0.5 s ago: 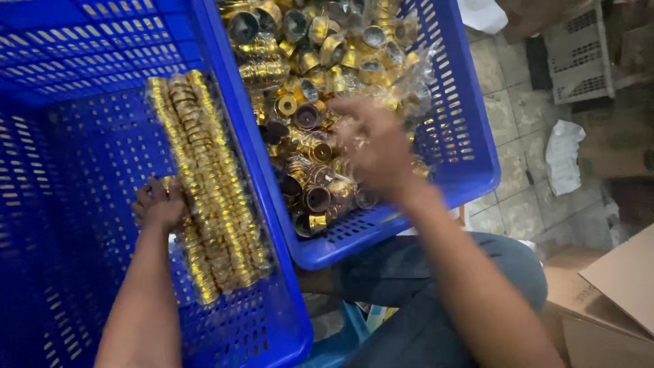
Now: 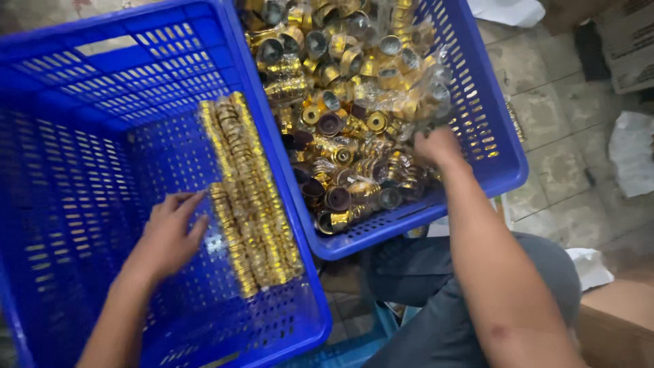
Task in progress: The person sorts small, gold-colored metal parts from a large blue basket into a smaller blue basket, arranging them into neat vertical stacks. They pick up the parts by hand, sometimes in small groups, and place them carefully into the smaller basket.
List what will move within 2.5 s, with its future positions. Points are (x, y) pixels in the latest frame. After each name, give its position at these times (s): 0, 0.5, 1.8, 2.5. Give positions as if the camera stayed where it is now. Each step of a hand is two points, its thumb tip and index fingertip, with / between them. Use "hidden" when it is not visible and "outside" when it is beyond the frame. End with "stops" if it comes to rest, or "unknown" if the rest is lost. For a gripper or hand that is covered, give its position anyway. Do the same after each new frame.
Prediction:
plastic-wrapped gold metal parts: (425, 133) (271, 231) (240, 202) (244, 201)
left hand: (206, 217)/(207, 195) (260, 203)/(279, 190) (221, 193)/(240, 176) (226, 202)/(242, 188)
right hand: (415, 136)/(430, 144) (284, 242)/(261, 227) (246, 218)/(239, 214) (247, 228)/(246, 215)

